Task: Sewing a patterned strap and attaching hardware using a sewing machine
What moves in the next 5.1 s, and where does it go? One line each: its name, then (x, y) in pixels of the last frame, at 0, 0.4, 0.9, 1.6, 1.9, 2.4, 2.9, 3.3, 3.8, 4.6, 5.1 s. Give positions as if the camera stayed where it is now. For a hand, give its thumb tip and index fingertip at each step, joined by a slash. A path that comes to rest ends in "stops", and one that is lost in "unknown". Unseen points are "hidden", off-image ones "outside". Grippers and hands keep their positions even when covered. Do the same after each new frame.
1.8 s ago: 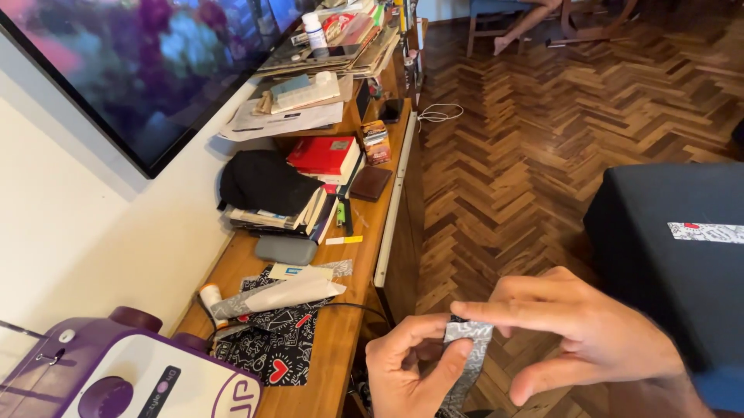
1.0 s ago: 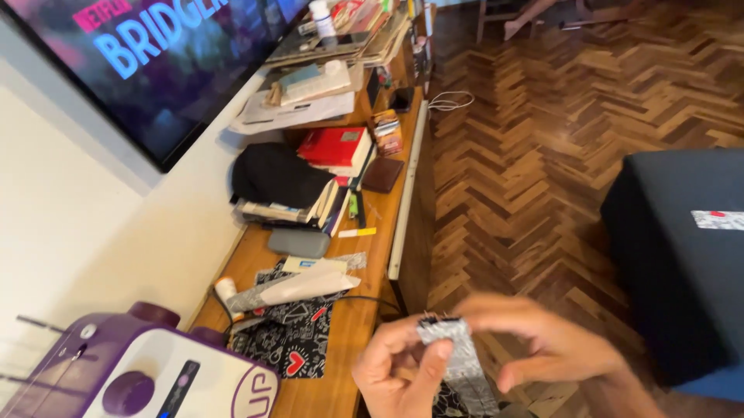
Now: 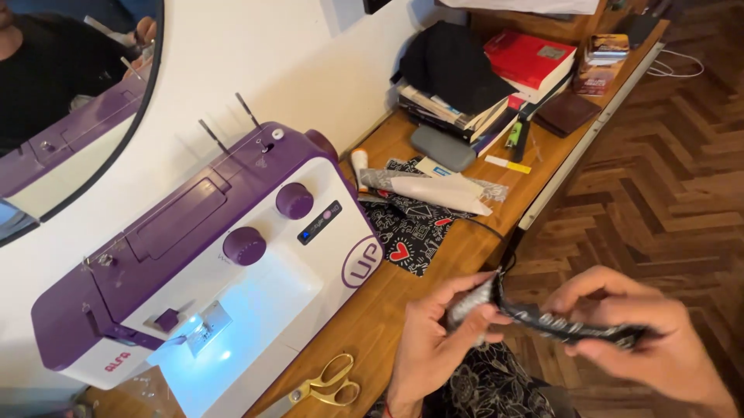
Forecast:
black patterned zipper strap with metal ring: (529, 318) (488, 289) (452, 301) (409, 304) (401, 301) (358, 331) (301, 394) outside outside outside outside
gold-handled scissors: (307, 390) (307, 390) (307, 390) (307, 390) (307, 390) (307, 390) (307, 390) (310, 382) (368, 338) outside outside
left hand: (494, 312)/(496, 279) (427, 307)/(442, 319) (388, 336)/(411, 353) (393, 348)/(351, 313) (370, 355)/(366, 316) (364, 360)/(356, 347) outside/(283, 404) outside outside outside outside
right hand: (572, 347)/(566, 347) (554, 258)/(568, 229) (512, 258)/(520, 220) (431, 256)/(429, 227) (431, 260)/(423, 232) (398, 284)/(398, 248) (341, 365)/(351, 364) (338, 394)/(322, 381) (388, 382)/(359, 348) outside outside

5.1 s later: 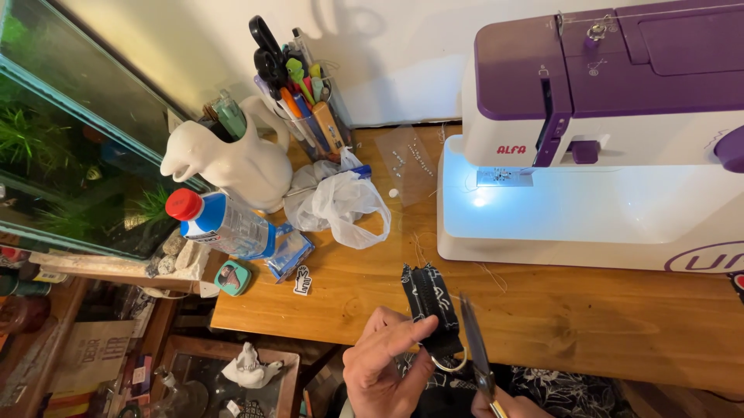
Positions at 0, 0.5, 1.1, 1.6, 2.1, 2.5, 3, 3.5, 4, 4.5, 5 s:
black patterned zipper strap with metal ring: (431, 313) (413, 312) (429, 342) (438, 372) (449, 371) (449, 375) (455, 384) (469, 398) (474, 371) (475, 372) (478, 378)
gold-handled scissors: (482, 372) (617, 311) (623, 291) (632, 301) stops
left hand: (434, 341)/(430, 317) (420, 343)/(370, 300) (441, 370)/(409, 356) outside/(421, 387) (460, 415)/(438, 392) outside/(412, 357) (445, 399)/(395, 374) (459, 408)/(401, 383) (443, 405)/(438, 349) (428, 368)/(434, 342) (446, 373)/(442, 354)
right hand: (472, 416)/(487, 417) (644, 356)/(632, 324) (656, 318)/(637, 278) (478, 397)/(485, 394) (499, 402)/(498, 368) (491, 382)/(488, 357) (500, 378)/(489, 373) outside/(491, 411) (487, 365)/(483, 349) (490, 364)/(478, 344) (481, 359)/(485, 352)

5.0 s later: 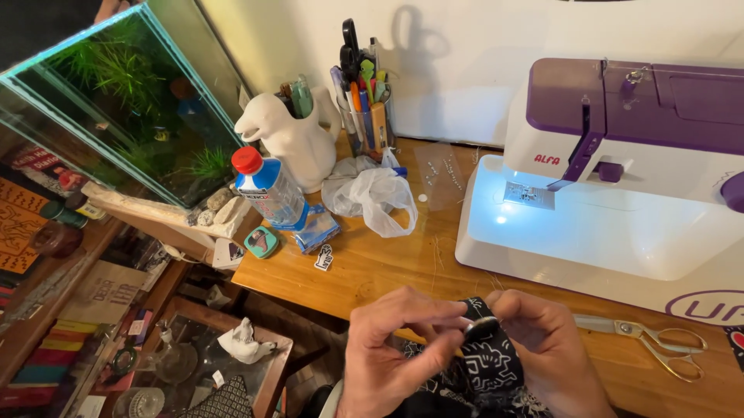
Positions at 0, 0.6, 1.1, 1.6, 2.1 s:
black patterned zipper strap with metal ring: (487, 346) (473, 332) (489, 325) (475, 309) (480, 304)
left hand: (462, 330)/(463, 311) (459, 315)/(465, 302) (467, 381)/(457, 306) (444, 341)/(440, 298) (438, 381)/(421, 336)
right hand: (490, 336)/(493, 334) (484, 343)/(489, 335) (472, 349)/(472, 360) (532, 285)/(509, 270) (543, 278)/(540, 273)

